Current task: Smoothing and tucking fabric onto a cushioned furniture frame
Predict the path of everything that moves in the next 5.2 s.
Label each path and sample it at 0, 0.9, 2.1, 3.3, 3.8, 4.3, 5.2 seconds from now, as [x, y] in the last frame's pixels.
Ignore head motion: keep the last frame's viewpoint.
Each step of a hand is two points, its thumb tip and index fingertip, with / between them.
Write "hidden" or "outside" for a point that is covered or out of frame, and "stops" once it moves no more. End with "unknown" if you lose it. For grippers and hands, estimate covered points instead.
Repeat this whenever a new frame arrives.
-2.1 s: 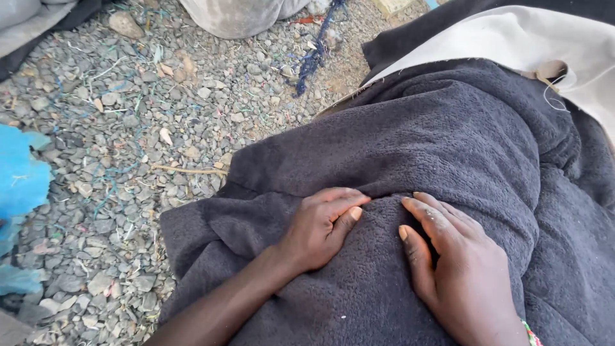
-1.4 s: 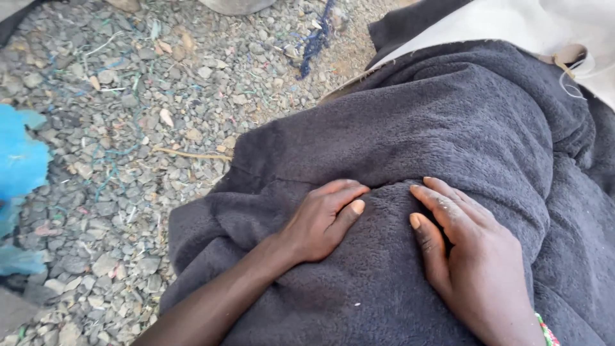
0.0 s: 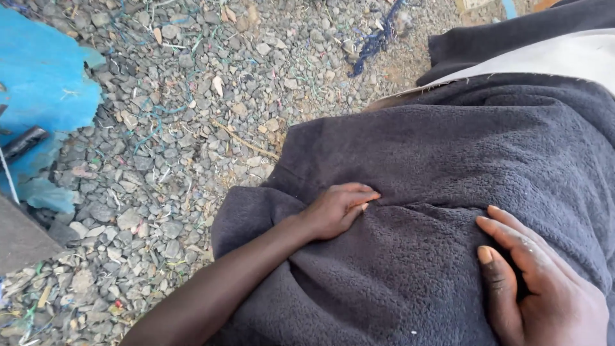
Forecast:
dark grey plush upholstery cover: [432, 211] [427, 208] [410, 210] [398, 206] [391, 203] [398, 207] [432, 204]
left hand: [365, 205]/[380, 196] [366, 210]/[378, 210] [335, 214]/[346, 207] [311, 181]/[309, 181] [300, 160]/[298, 148] [348, 204]/[350, 207] [345, 206]/[347, 214]
right hand: [488, 250]/[482, 219] [476, 239]/[464, 215] [474, 236]/[461, 220] [484, 240]/[468, 220] [478, 232]/[461, 215] [478, 236]/[458, 220] [466, 238]/[446, 222]

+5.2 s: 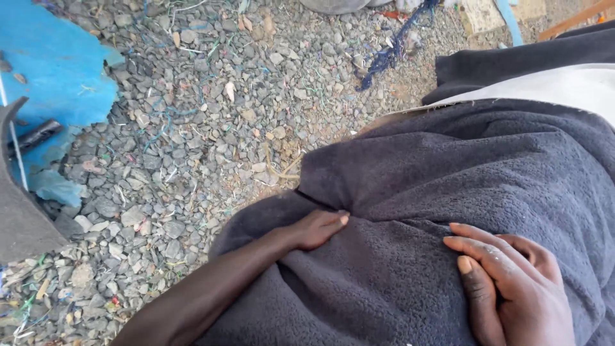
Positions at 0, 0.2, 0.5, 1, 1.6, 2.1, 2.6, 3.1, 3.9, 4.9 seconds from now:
dark grey plush upholstery cover: [432, 221] [433, 223] [427, 224] [415, 229] [428, 223] [416, 223] [414, 231] [422, 230] [437, 230] [463, 247]
left hand: [346, 217]/[347, 225] [347, 219]/[323, 230] [338, 217]/[331, 235] [384, 213]/[392, 216] [423, 231]/[439, 227] [374, 215]/[384, 224] [337, 216]/[324, 231] [335, 212]/[329, 222] [336, 206]/[328, 215] [329, 211]/[335, 217]
right hand: [465, 258]/[447, 241] [462, 258]/[444, 242] [461, 260]/[444, 242] [486, 251]/[472, 234] [495, 246]/[477, 226] [492, 252]/[476, 233] [497, 262]/[482, 241] [354, 194]/[352, 197] [367, 214]/[383, 213] [583, 248]/[564, 264]

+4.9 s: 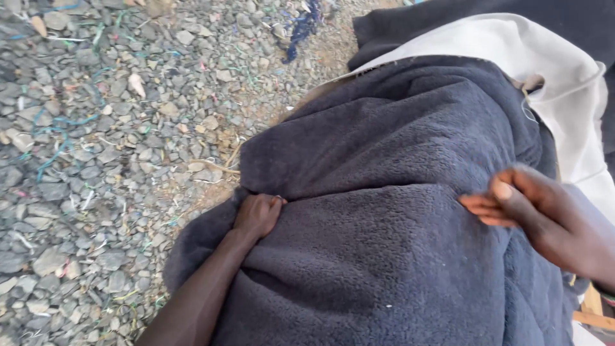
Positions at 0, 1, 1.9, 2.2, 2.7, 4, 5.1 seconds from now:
dark grey plush upholstery cover: [404, 207] [427, 233] [540, 279] [569, 307] [556, 319] [546, 339] [485, 303]
left hand: [278, 199]/[285, 203] [275, 208]/[281, 205] [442, 206]/[442, 200] [489, 251]/[477, 233] [463, 254]/[451, 233] [466, 259]/[450, 252] [532, 254]/[533, 234]
right hand: [493, 191]/[481, 206] [501, 258]/[494, 240] [488, 249]/[487, 244] [474, 236]/[472, 230] [460, 246]/[459, 240] [506, 309]/[518, 289] [528, 270]/[494, 259]

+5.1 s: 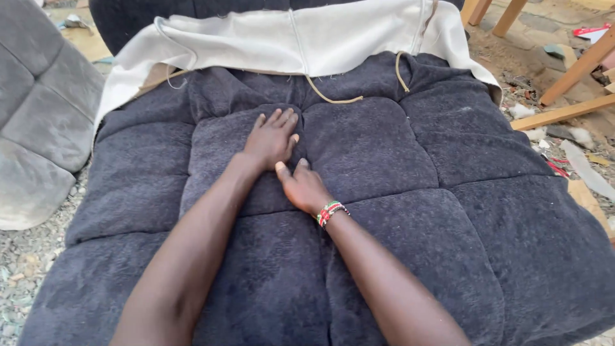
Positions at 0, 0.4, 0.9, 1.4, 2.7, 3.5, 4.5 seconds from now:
dark grey plush upholstery cover: [322, 202] [319, 196] [311, 195] [318, 197] [304, 201] [286, 220] [332, 199]
left hand: [298, 136]/[296, 117] [294, 131]/[287, 106] [298, 127]/[292, 111] [285, 122]/[273, 107] [249, 190]/[221, 158] [263, 239]/[216, 200] [364, 138]/[339, 113]
right hand: [280, 162]/[301, 163] [286, 166]/[295, 163] [289, 96]/[297, 114] [285, 106]/[280, 102] [232, 176]/[236, 152] [259, 181]/[270, 140] [366, 154]/[381, 121]

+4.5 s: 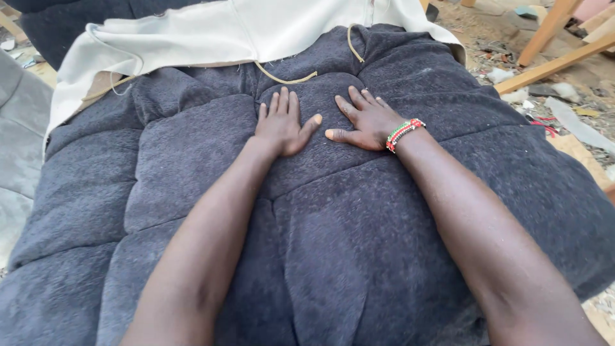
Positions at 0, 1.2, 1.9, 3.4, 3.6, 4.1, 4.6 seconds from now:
dark grey plush upholstery cover: [298, 187] [313, 179] [360, 205] [260, 193] [267, 193] [274, 210] [260, 254]
left hand: [319, 117]/[293, 97] [362, 186]/[341, 148] [358, 178]/[338, 145] [345, 198]/[342, 162] [348, 200]/[343, 162] [338, 280]/[307, 205] [339, 286]/[305, 209]
right hand: [323, 133]/[338, 99] [363, 153]/[368, 129] outside/[475, 318] outside outside [324, 343]/[323, 335] outside

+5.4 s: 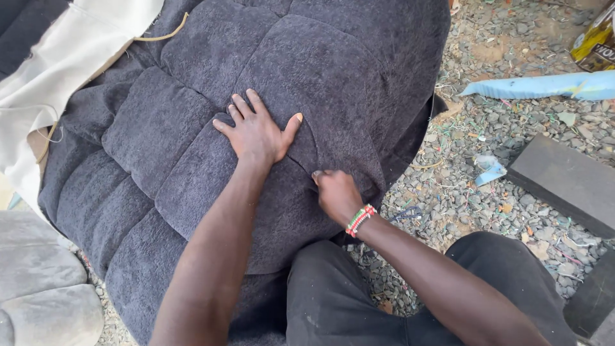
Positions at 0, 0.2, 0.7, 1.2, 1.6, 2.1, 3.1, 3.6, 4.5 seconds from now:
dark grey plush upholstery cover: [240, 144] [238, 140] [231, 150] [231, 152] [232, 156] [232, 154] [234, 156] [242, 157] [249, 159]
left hand: [300, 116]/[249, 92] [301, 114]/[247, 90] [301, 117]/[247, 93] [298, 114]/[245, 93] [300, 113]/[246, 92] [299, 115]/[243, 95] [291, 117]/[239, 97] [287, 113]/[236, 93] [286, 114]/[235, 95]
right hand: [320, 182]/[318, 183] [313, 198]/[308, 181] [316, 191]/[302, 169] [329, 198]/[318, 180] [338, 190]/[321, 180] [335, 204]/[327, 196] [326, 203]/[331, 187] [332, 211]/[337, 211] [355, 214]/[355, 210]

